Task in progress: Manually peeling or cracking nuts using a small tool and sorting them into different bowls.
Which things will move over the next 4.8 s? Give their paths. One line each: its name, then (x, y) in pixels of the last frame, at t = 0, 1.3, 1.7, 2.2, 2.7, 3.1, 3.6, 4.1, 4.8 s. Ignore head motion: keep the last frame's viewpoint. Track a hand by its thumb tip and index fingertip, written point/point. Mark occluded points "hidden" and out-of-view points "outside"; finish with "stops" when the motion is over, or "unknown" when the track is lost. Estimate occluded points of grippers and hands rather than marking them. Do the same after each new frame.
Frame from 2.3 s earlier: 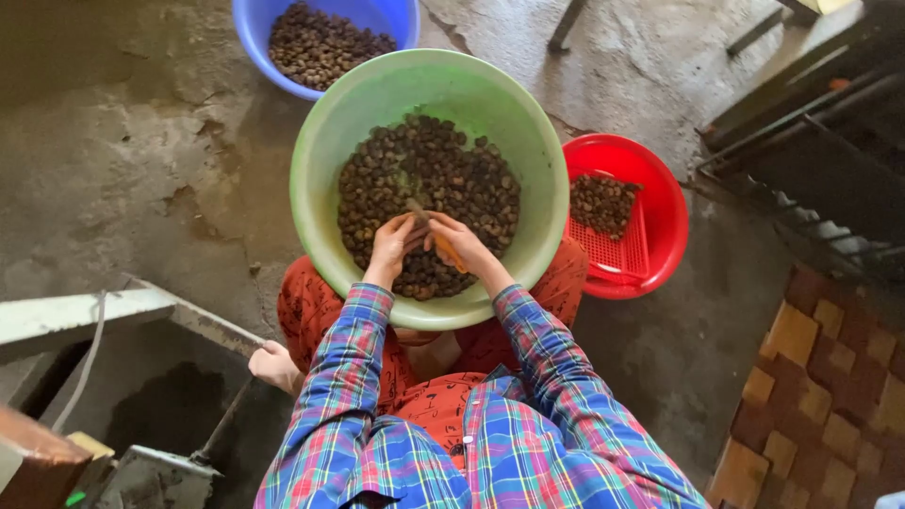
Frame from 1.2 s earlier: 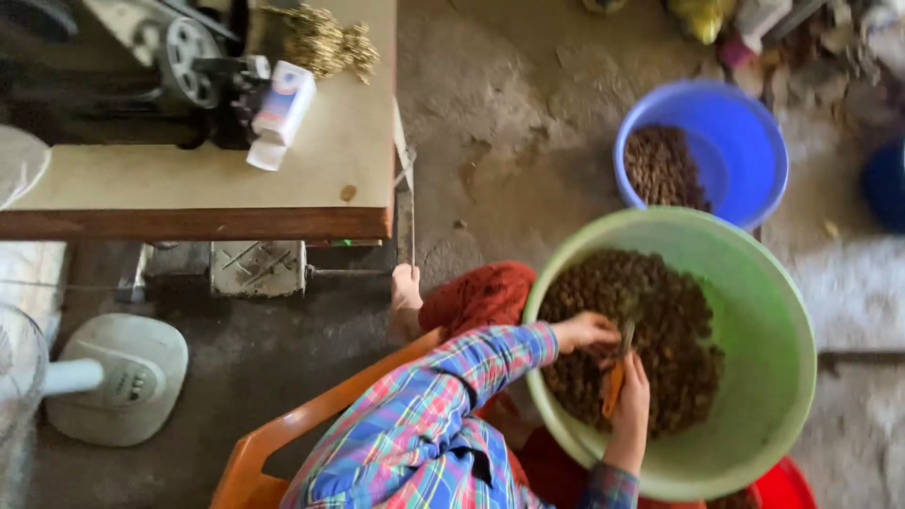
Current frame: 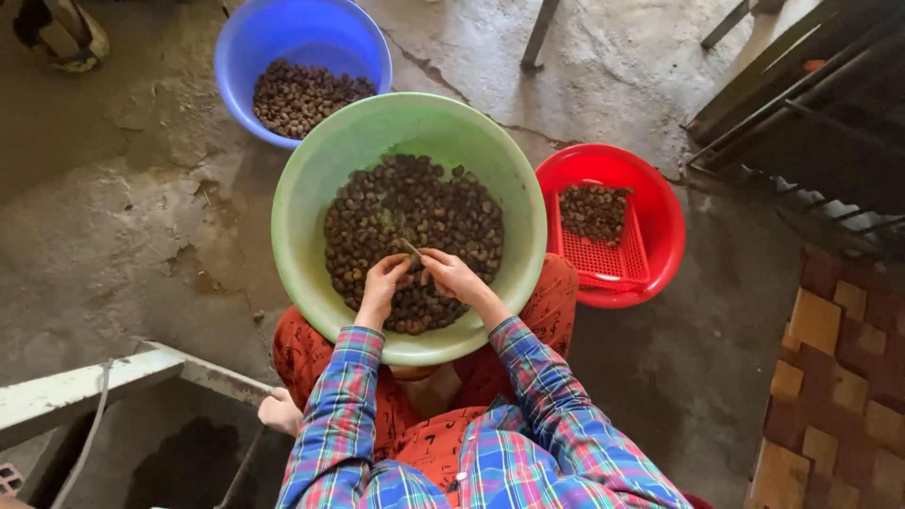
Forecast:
small knife with orange handle: (426, 262) (609, 197) (467, 218) (414, 257) (414, 255) (422, 258) (423, 258) (423, 249) (433, 253)
left hand: (410, 259)/(406, 256) (424, 291)/(421, 267) (426, 266)/(420, 264) (404, 255)/(406, 242) (404, 252)/(405, 242) (405, 251)/(403, 243) (407, 253)/(406, 244) (404, 250)/(405, 242) (416, 242)/(414, 241)
right hand: (422, 256)/(419, 249) (577, 202)/(592, 191) (475, 228)/(465, 221) (414, 255)/(413, 244) (417, 251)/(414, 242) (421, 248)/(416, 241) (423, 246)/(419, 240) (424, 244)/(419, 239) (432, 243)/(427, 240)

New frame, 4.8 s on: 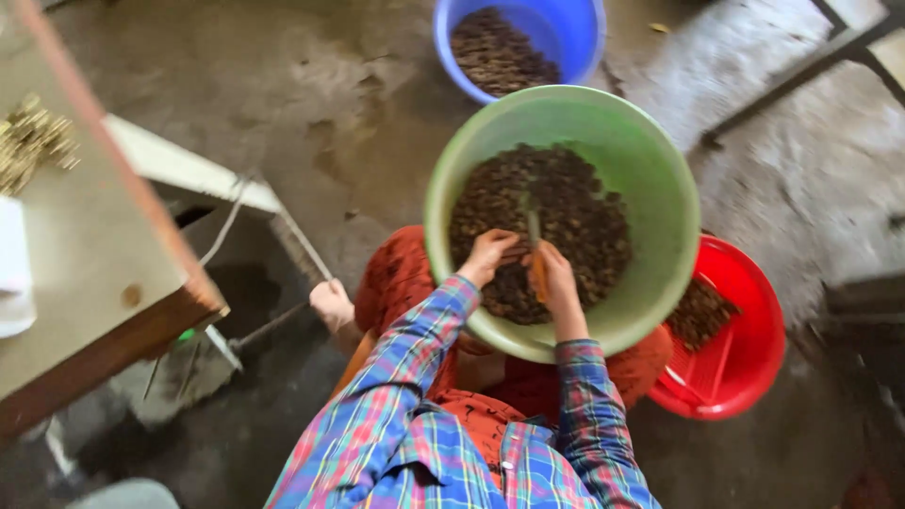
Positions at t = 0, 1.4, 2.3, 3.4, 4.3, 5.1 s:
small knife with orange handle: (536, 254) (530, 244) (536, 243) (646, 273) (545, 241) (534, 241)
left hand: (519, 236)/(515, 234) (512, 236)/(514, 228) (515, 231)/(517, 212) (509, 241)/(511, 236) (515, 229)/(519, 220) (517, 234)/(520, 216)
right hand: (543, 246)/(536, 240) (535, 245)/(530, 236) (545, 239)/(535, 228) (661, 261)/(652, 248) (550, 236)/(537, 230) (543, 238)/(536, 226)

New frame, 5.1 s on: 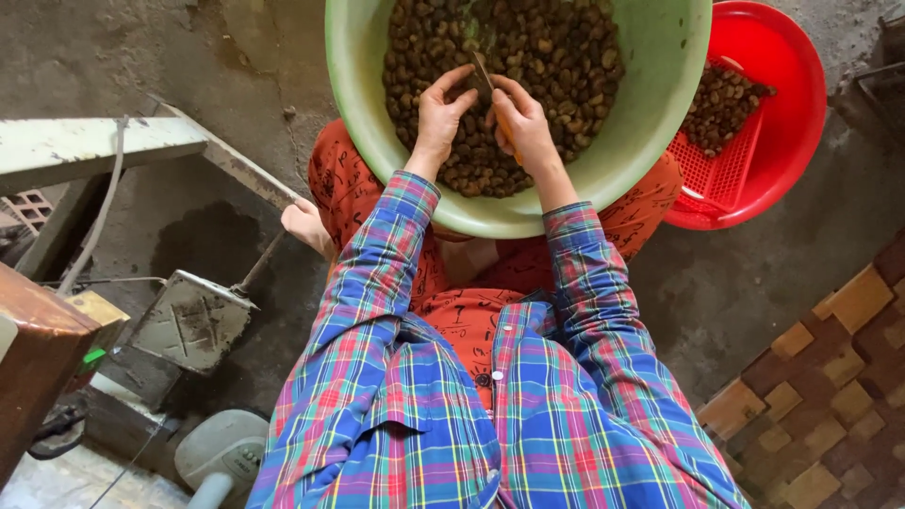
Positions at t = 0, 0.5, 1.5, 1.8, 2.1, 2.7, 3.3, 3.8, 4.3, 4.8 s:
small knife with orange handle: (493, 99) (505, 100) (504, 100) (499, 107) (497, 113) (510, 97) (499, 98) (785, 125) (513, 79) (474, 110)
small brown nut: (478, 83) (474, 73) (480, 81) (485, 92) (479, 95) (480, 81) (480, 105) hidden hidden hidden
left hand: (474, 93)/(471, 66) (465, 84)/(465, 61) (468, 83)/(476, 70) (477, 85)/(487, 83) (473, 85)/(473, 86) (468, 88)/(474, 76) (474, 102)/(473, 111) (449, 153)/(459, 142) (460, 104)/(462, 100) (452, 104)/(446, 88)
right hand: (502, 91)/(492, 75) (510, 86)/(495, 76) (509, 86)/(492, 78) (504, 92)/(491, 72) (504, 96)/(492, 81) (515, 86)/(500, 83) (488, 110)/(488, 107) (760, 107)/(777, 98) (512, 104)/(511, 83) (477, 106)/(472, 96)

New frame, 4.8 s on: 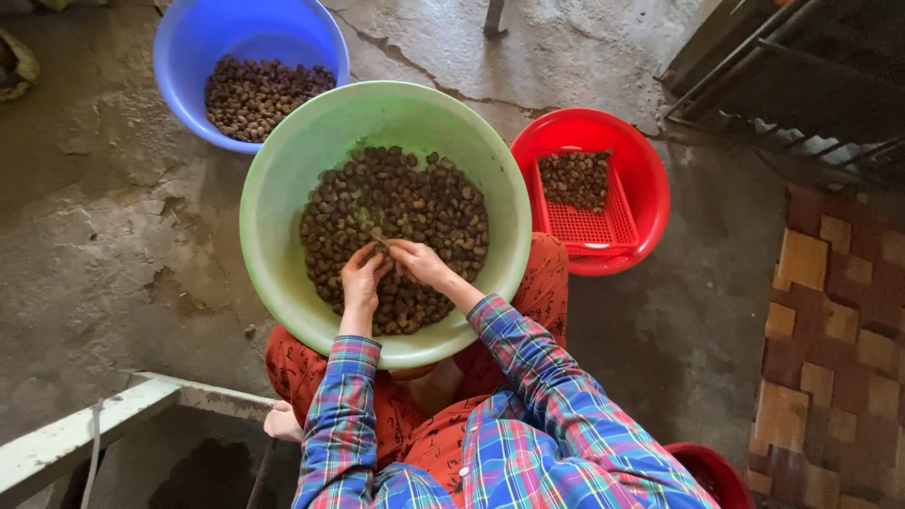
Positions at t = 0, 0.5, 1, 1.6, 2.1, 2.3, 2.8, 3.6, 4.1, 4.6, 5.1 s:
small knife with orange handle: (393, 250) (394, 250) (396, 250) (400, 248) (414, 221) (402, 233) (408, 233) (405, 233) (401, 237) (414, 222) (568, 145)
small brown nut: (382, 249) (379, 252) (386, 250) (391, 245) (396, 224) (392, 227) (400, 230) (383, 225) (378, 225) (403, 232) hidden
left hand: (378, 253)/(370, 244) (370, 249)/(367, 244) (380, 252)/(374, 243) (387, 247)/(379, 238) (388, 232)/(387, 221) (384, 230)/(386, 221) (395, 232)/(399, 225) (376, 228)/(383, 227) (372, 227)/(375, 224) (397, 234)/(398, 230) (420, 259)/(429, 243)
right hand: (393, 247)/(389, 241) (395, 252)/(391, 245) (397, 249)/(391, 240) (402, 246)/(397, 237) (415, 221)/(405, 216) (403, 231)/(391, 219) (406, 222)/(397, 222) (401, 239)/(393, 223) (405, 241)/(395, 237) (409, 230)/(408, 221) (556, 149)/(564, 136)

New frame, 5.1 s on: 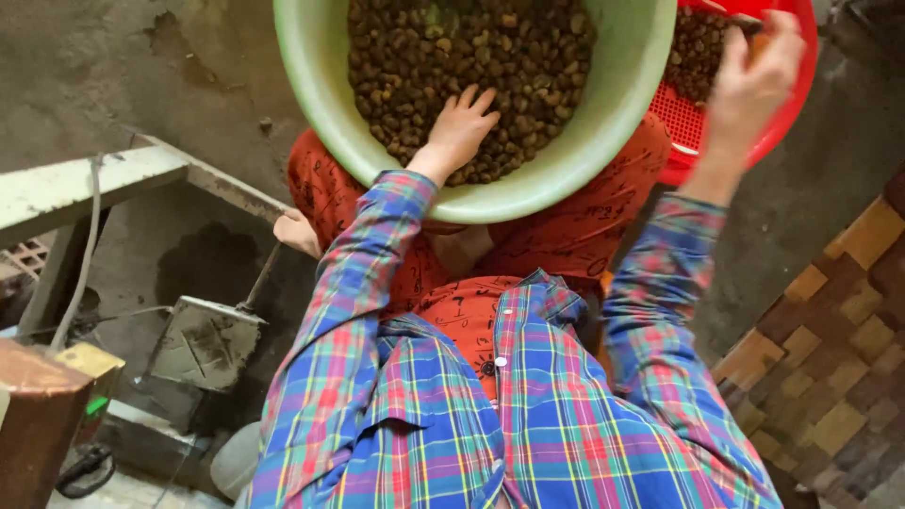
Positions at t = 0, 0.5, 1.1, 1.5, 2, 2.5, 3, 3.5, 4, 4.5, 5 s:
small knife with orange handle: (758, 38) (630, 108) (527, 51) (471, 74) (474, 77) (471, 80) (472, 78) (471, 71) (471, 66) (471, 66) (478, 62)
small brown nut: hidden hidden (456, 54) (453, 55) (453, 57) (449, 57) (457, 63) (457, 59) (460, 64) (461, 64) (469, 72)
left hand: (476, 123)/(495, 106) (476, 169)/(470, 138) (437, 46)/(444, 29) (441, 54)/(451, 40) (444, 67)/(443, 47) (437, 60)/(441, 43) (450, 65)/(455, 49) (444, 63)/(456, 57) (446, 67)/(454, 64) (450, 72)/(455, 60) (450, 76)/(453, 70)
right hand: (735, 37)/(763, 21) (605, 98)/(607, 91) (516, 56)/(502, 36) (477, 66)/(462, 43) (476, 68)/(464, 48) (478, 70)/(465, 45) (479, 67)/(469, 41) (476, 69)/(464, 48) (477, 70)/(465, 51) (472, 73)/(463, 60) (480, 70)/(468, 59)

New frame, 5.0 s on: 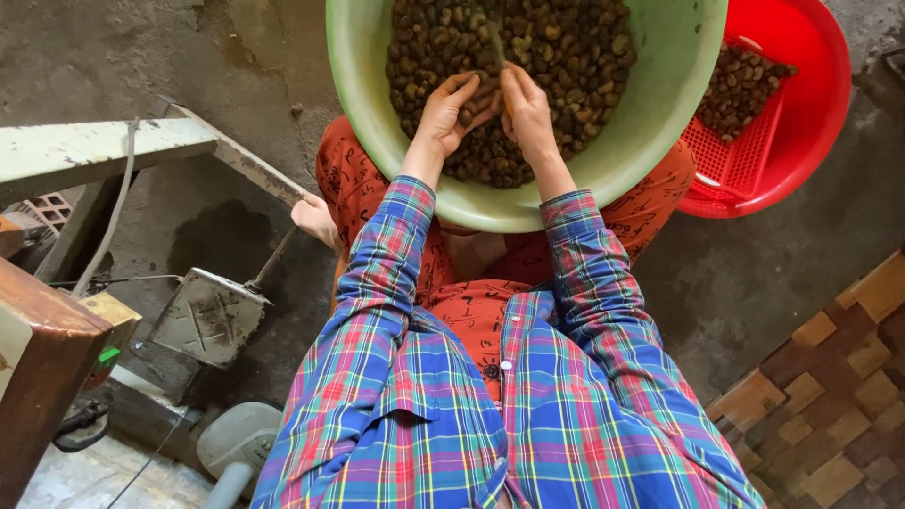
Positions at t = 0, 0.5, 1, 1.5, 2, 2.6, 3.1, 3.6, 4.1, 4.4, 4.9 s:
small knife with orange handle: (503, 68) (516, 74) (530, 81) (508, 90) (505, 92) (501, 97) (505, 87) (498, 96) (498, 95) (497, 88) (515, 70)
left hand: (474, 80)/(478, 75) (480, 75)/(487, 66) (472, 71)/(480, 50) (468, 76)/(476, 60) (466, 77)/(472, 58) (477, 81)/(475, 62) (480, 83)/(459, 46) (475, 78)/(478, 68) (478, 82)/(482, 70) (478, 78)/(479, 70) (482, 83)/(481, 80)
right hand: (505, 76)/(494, 65) (712, 70)/(720, 57) (539, 71)/(521, 69) (514, 79)/(499, 64) (510, 80)/(497, 66) (503, 87)/(492, 72) (511, 82)/(497, 75) (502, 86)/(494, 61) (506, 84)/(494, 66) (499, 88)/(496, 64) (513, 77)/(503, 68)

